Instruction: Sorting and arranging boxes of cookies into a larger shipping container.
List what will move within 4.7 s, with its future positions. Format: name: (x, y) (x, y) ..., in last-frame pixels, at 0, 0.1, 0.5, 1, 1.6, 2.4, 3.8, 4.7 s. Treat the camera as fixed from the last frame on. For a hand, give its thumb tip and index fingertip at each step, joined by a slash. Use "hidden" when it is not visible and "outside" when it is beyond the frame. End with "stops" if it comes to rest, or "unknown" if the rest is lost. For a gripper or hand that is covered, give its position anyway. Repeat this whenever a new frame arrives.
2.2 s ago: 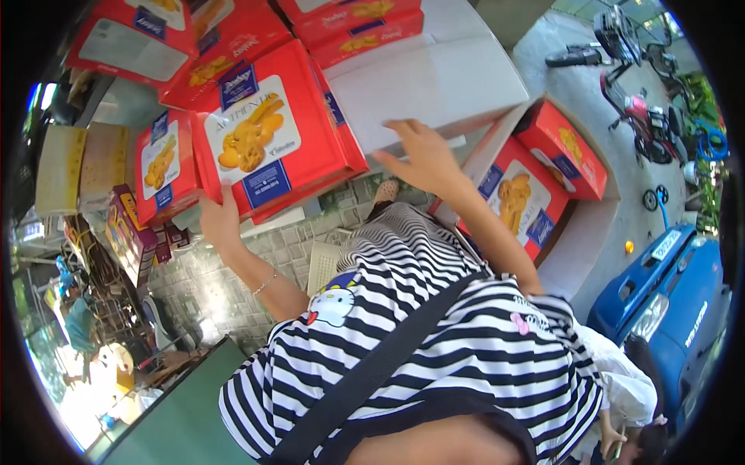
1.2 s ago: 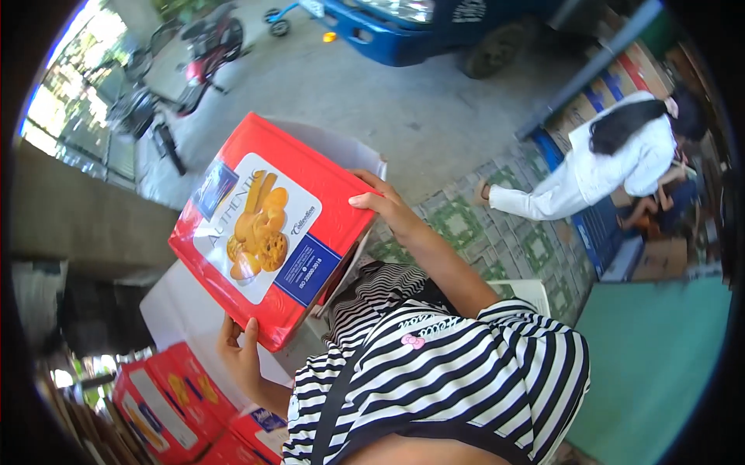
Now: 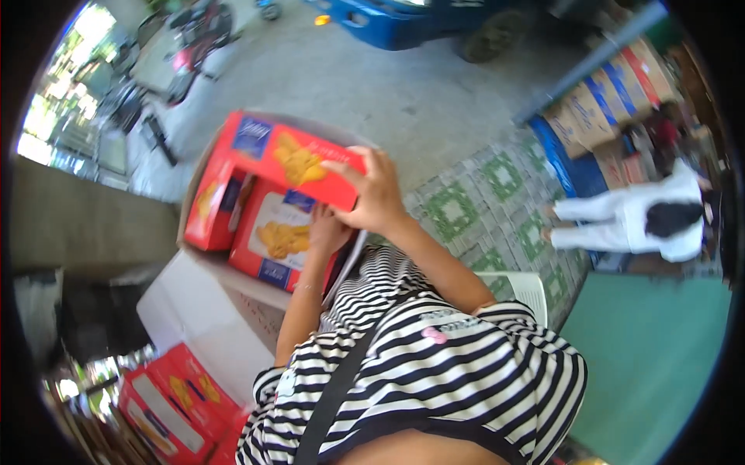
red cookie box: (297, 160) (285, 161) (286, 152) (313, 144) (313, 142) (307, 149) stops
red cookie box: (239, 425) (239, 425) (239, 425) (239, 425) (239, 425) (239, 425) (304, 427) (214, 384)
left hand: (355, 222)/(345, 196) (355, 221)/(347, 195) (349, 227)/(346, 201) (350, 226)/(347, 200) (351, 227)/(349, 201) (268, 311)/(249, 298) (324, 443)/(330, 449) (242, 423)/(250, 422)
right hand: (333, 208)/(322, 168) (326, 202)/(316, 164) (325, 191)/(315, 155) (352, 176)/(355, 140) (351, 171)/(362, 137) (330, 194)/(333, 161) (291, 373)/(296, 357) (263, 320)/(243, 304)

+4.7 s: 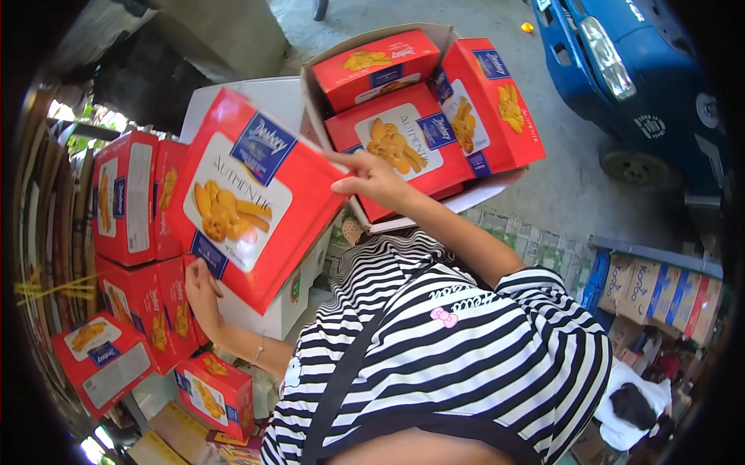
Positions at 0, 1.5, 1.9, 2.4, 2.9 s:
red cookie box: (250, 198) (403, 134) (397, 133) (389, 143) (294, 227)
red cookie box: (102, 360) (102, 360) (102, 360) (97, 386) (102, 375)
left hand: (200, 258)/(207, 263) (370, 171)/(364, 160) (365, 198)/(364, 186) (156, 319)/(143, 355) (136, 330)/(133, 376)
right hand: (334, 188)/(324, 159) (407, 202)/(396, 157) (409, 199)/(387, 151) (415, 200)/(423, 146) (280, 327)/(251, 306)

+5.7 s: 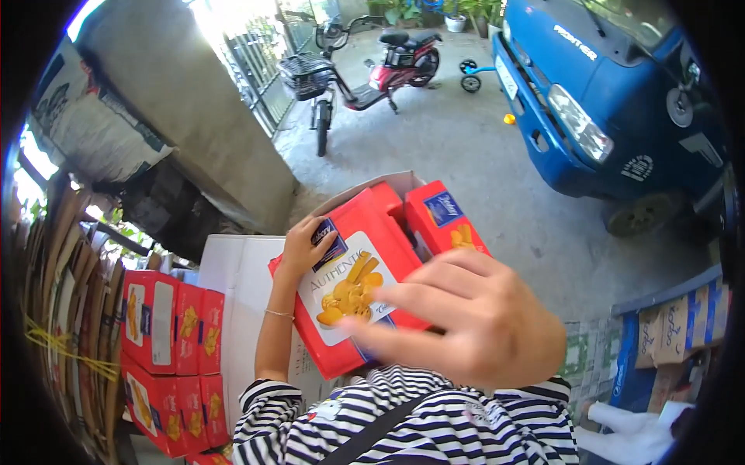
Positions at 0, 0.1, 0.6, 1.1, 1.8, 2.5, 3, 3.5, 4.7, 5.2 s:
red cookie box: (349, 285) (353, 247) (366, 285) (365, 286) (368, 286) (370, 285) (367, 293) (364, 300) (234, 379) (247, 342)
left hand: (332, 233)/(323, 221) (340, 233)/(335, 218) (338, 224)/(333, 221) (342, 224)/(337, 220) (340, 223)/(336, 218) (334, 221)/(333, 218) (330, 227)/(330, 222) (330, 230)/(329, 224) (243, 420)/(234, 405) (280, 388)/(256, 379)
right hand: (399, 350)/(364, 320) (378, 362)/(322, 363) (431, 399)/(400, 400) (469, 416)/(455, 411) (448, 264)/(425, 272) (507, 284)/(469, 300) (433, 351)/(440, 331) (441, 345)/(429, 326) (263, 340)/(253, 290) (253, 317)/(234, 291)

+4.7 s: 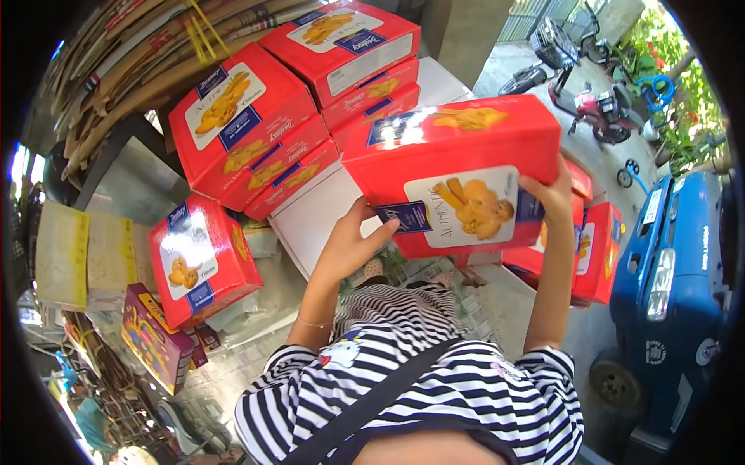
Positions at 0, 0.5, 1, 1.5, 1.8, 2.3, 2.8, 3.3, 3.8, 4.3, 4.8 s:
red cookie box: (596, 253) (596, 253) (596, 253) (596, 253) (596, 253) (596, 253) (594, 253) (598, 251) (648, 245) (540, 234) (501, 195)
red cookie box: (454, 180) (427, 160) (422, 172) (418, 164) (413, 155) (396, 155) stops
left hand: (396, 220)/(382, 197) (401, 221)/(371, 194) (395, 241)/(381, 202) (395, 244)/(393, 210) (400, 248)/(388, 211) (464, 235)/(469, 224) (553, 254)/(558, 252) (529, 237)/(523, 245) (528, 202)/(528, 212) (491, 185)/(507, 193) (415, 173)/(426, 169)
right hand: (516, 181)/(534, 146) (456, 151)/(460, 120) (466, 212)/(493, 185) (435, 202)/(471, 179) (437, 194)/(461, 169) (573, 225)/(588, 217) (574, 283)/(606, 274) (584, 275)/(607, 267) (632, 299)/(664, 293) (596, 277)/(600, 277) (540, 267)/(558, 239)

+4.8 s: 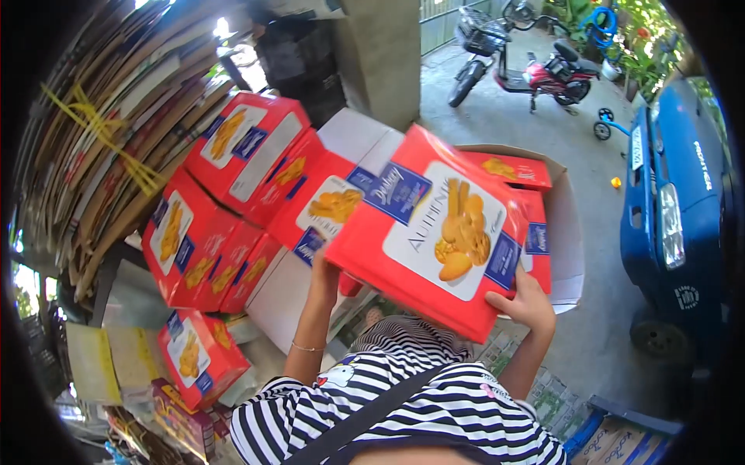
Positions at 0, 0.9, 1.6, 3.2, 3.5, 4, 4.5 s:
red cookie box: (433, 230) (272, 224) stops
red cookie box: (533, 238) (533, 238) (499, 242) (328, 201) (325, 207) (333, 207) (335, 204)
left hand: (330, 245)/(348, 233) (408, 334)/(411, 299) (462, 274)/(437, 234) (323, 254)/(299, 228) (314, 248)/(294, 228) (314, 243)/(297, 227) (312, 243)/(296, 227)
right hand: (489, 295)/(512, 253) (467, 274)/(479, 256) (545, 273)/(549, 278) (563, 361)/(564, 339) unknown

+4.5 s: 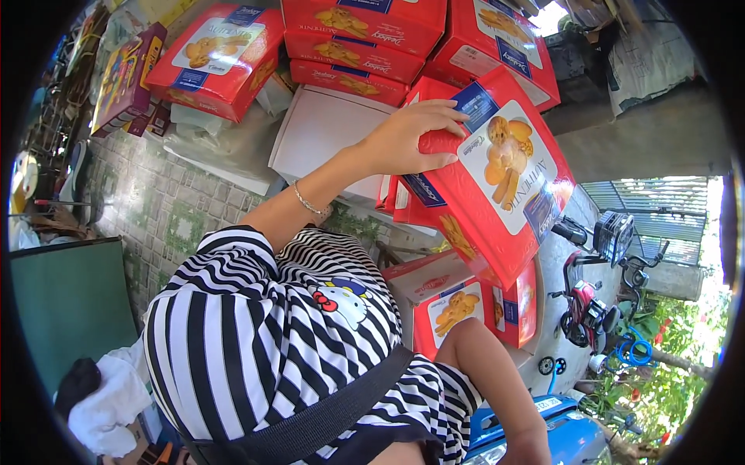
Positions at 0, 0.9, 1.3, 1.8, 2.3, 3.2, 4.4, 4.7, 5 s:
left hand: (450, 160)/(459, 135) (446, 157)/(459, 135) (447, 153)/(461, 133) (496, 212)/(512, 211) (464, 202)/(483, 201) (459, 182)/(472, 180) (452, 296)/(467, 292) (430, 341)/(434, 339) (447, 317)/(451, 306)
right hand: outside outside (557, 350)/(572, 268) (543, 342)/(544, 250) (474, 300)/(507, 233) (437, 325)/(498, 227) (478, 319)/(513, 295) (482, 336)/(495, 329) (458, 355)/(460, 351)

